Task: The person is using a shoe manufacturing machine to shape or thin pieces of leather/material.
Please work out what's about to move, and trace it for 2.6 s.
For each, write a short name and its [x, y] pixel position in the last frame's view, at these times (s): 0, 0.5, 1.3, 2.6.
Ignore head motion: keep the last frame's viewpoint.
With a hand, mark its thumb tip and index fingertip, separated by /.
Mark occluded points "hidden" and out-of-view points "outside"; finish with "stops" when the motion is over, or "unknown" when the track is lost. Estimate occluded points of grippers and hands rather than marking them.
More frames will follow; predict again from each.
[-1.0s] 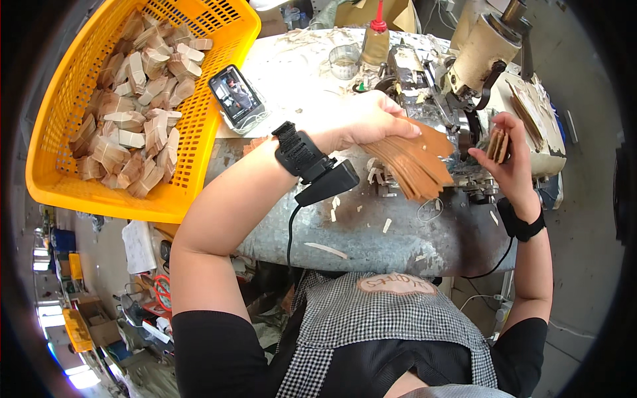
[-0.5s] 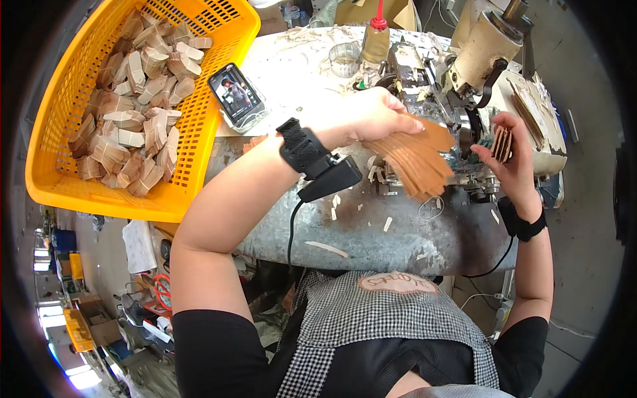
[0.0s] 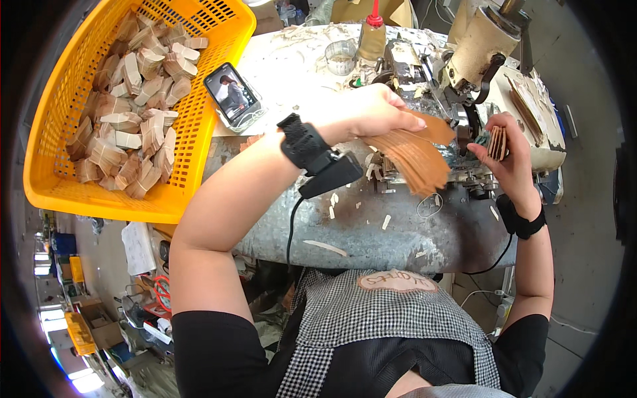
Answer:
single tan leather piece: hidden [439, 130] [471, 128] hidden
left hand: [422, 130]/[407, 132] [424, 131]/[411, 135] [430, 140]/[419, 138] [424, 133]/[413, 138]

